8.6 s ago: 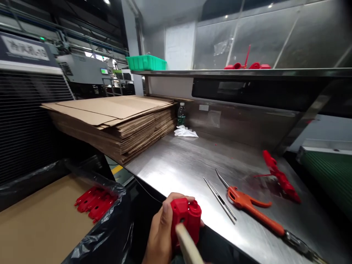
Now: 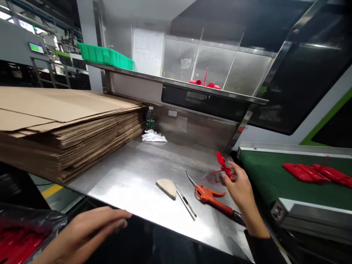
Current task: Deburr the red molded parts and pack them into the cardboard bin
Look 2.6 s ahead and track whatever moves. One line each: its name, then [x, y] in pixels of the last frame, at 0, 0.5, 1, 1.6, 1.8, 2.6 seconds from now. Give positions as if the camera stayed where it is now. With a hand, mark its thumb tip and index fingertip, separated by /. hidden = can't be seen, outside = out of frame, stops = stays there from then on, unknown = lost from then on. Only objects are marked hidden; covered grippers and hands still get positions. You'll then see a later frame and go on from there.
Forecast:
red molded housing: [221, 159] [212, 174] [165, 208] [167, 210] [178, 212] [154, 225]
red molded housing: [231, 174] [229, 155] [207, 192] [208, 196] [212, 199] [200, 231]
red plastic sprue runner: [221, 170] [219, 166] [186, 197] [190, 193] [199, 198] [177, 230]
left hand: [121, 232]/[134, 223] [162, 212]/[173, 202] [155, 197]/[158, 184] [160, 199]/[174, 189] [167, 202]/[176, 189] [155, 209]/[166, 203]
right hand: [221, 175]/[226, 165] [234, 154]/[231, 155] [232, 198]/[214, 188] [228, 199]/[218, 200] [231, 206]/[223, 201] [209, 233]/[197, 210]

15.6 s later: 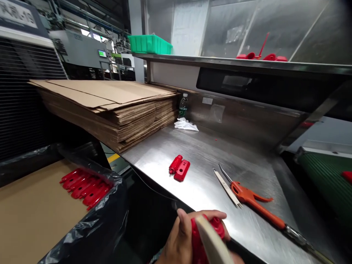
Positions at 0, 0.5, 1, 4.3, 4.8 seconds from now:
red molded housing: hidden [176, 197] [173, 196] [161, 198] [172, 193]

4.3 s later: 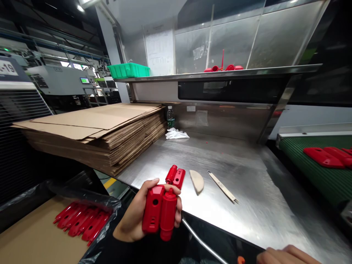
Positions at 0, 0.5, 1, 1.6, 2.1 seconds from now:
red molded housing: [160, 210] [170, 204] [172, 206] [178, 207] [177, 219]
orange air blow gun: hidden hidden [266, 240] [238, 183] [237, 181]
left hand: [161, 179]/[179, 193] [169, 178]/[180, 182] [171, 181]/[183, 185] [170, 180]/[187, 183] [180, 239]/[182, 195]

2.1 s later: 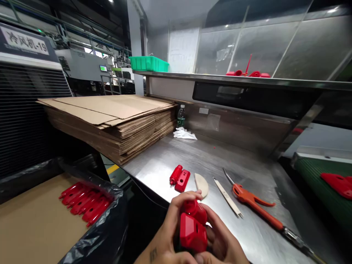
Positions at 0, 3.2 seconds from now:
red molded housing: [193, 227] [60, 180]
left hand: [188, 247]/[191, 199] [171, 172]/[172, 164]

